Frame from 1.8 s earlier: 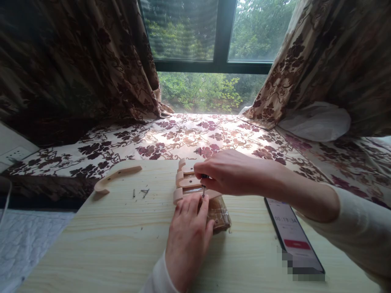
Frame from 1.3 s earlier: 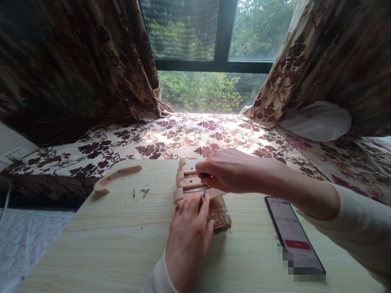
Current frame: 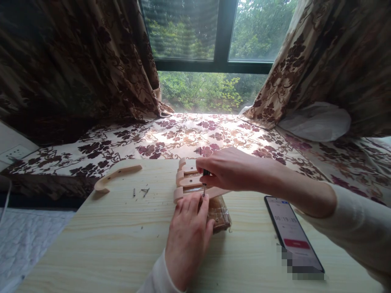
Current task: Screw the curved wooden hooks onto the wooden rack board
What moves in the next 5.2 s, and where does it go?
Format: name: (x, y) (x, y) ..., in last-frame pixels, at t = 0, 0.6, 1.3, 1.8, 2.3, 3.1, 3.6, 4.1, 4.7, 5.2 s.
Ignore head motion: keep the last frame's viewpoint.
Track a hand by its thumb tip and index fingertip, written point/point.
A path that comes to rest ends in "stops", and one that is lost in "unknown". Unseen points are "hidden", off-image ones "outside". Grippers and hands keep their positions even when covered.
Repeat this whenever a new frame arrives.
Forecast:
left hand: (208, 218)/(210, 197) (207, 220)/(209, 198) (206, 220)/(210, 198) (206, 220)/(210, 198) (206, 220)/(210, 197) (206, 220)/(210, 197) (206, 220)/(211, 197) (206, 220)/(211, 198) (205, 236)/(214, 220) (203, 235)/(209, 213)
right hand: (206, 176)/(207, 177) (209, 180)/(209, 183) (212, 182)/(213, 187) (215, 182)/(210, 183) (211, 180)/(212, 182) (207, 180)/(214, 183) (208, 180)/(213, 182) (203, 179)/(207, 180) stops

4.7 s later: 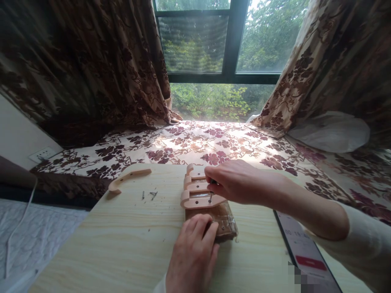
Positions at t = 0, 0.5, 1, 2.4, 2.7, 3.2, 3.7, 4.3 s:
small black-handled screwdriver: (212, 184) (213, 185) (213, 189) (209, 193) (213, 195) (211, 197) (209, 195) (213, 192)
left hand: (211, 242)/(220, 226) (208, 241)/(215, 218) (206, 237)/(214, 232) (219, 235)/(216, 209) (217, 235)/(216, 209) (228, 237)/(215, 212) (218, 233)/(214, 210) (215, 232)/(215, 209)
right hand: (212, 185)/(215, 185) (211, 186)/(214, 184) (211, 188)/(217, 191) (210, 194)/(212, 193) (215, 198)/(216, 201) (208, 197)/(211, 202) (214, 195)/(214, 199) (213, 192)/(220, 199)

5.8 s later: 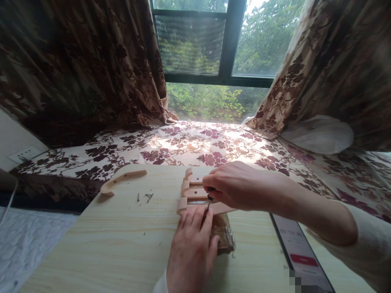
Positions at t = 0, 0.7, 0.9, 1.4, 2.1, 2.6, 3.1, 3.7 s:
small black-handled screwdriver: (211, 193) (214, 193) (211, 195) (211, 193) (212, 200) (211, 191) (210, 187) (216, 200)
left hand: (210, 235)/(214, 210) (212, 234)/(214, 210) (211, 234)/(214, 210) (211, 233)/(214, 210) (214, 223)/(217, 206) (214, 218)/(216, 202) (215, 217)/(215, 201) (211, 222)/(213, 210)
right hand: (213, 192)/(220, 196) (218, 193)/(219, 195) (217, 193)/(218, 197) (217, 191)/(218, 195) (211, 195)/(213, 196) (312, 234)/(291, 221) (322, 227)/(301, 212) (214, 197)/(212, 198)

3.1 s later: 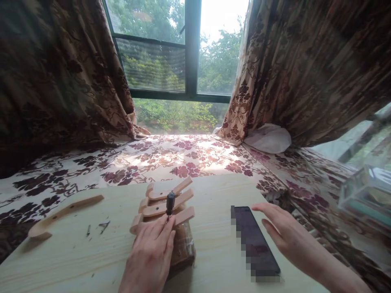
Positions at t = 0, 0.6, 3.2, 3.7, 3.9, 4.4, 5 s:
small black-handled screwdriver: (170, 203) (173, 216) (169, 224) (168, 229) (167, 227) (164, 222) (166, 219)
left hand: (174, 234)/(176, 217) (166, 241)/(174, 227) unknown
right hand: (264, 219)/(252, 210) (170, 213)/(170, 215) (174, 220)/(179, 228) (171, 231)/(174, 230) unknown

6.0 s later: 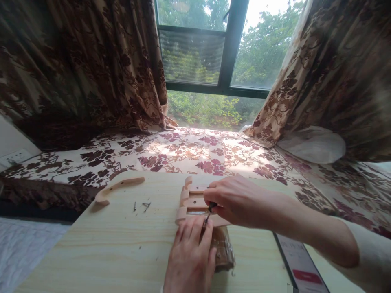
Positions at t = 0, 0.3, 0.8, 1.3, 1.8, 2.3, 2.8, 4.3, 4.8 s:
right hand: (218, 205)/(220, 211) (216, 206)/(219, 207) (215, 206)/(220, 209) (217, 204)/(218, 205) (217, 201)/(217, 205) (217, 199)/(218, 205) (212, 198)/(217, 205) (211, 199)/(216, 205) (215, 202)/(217, 206)

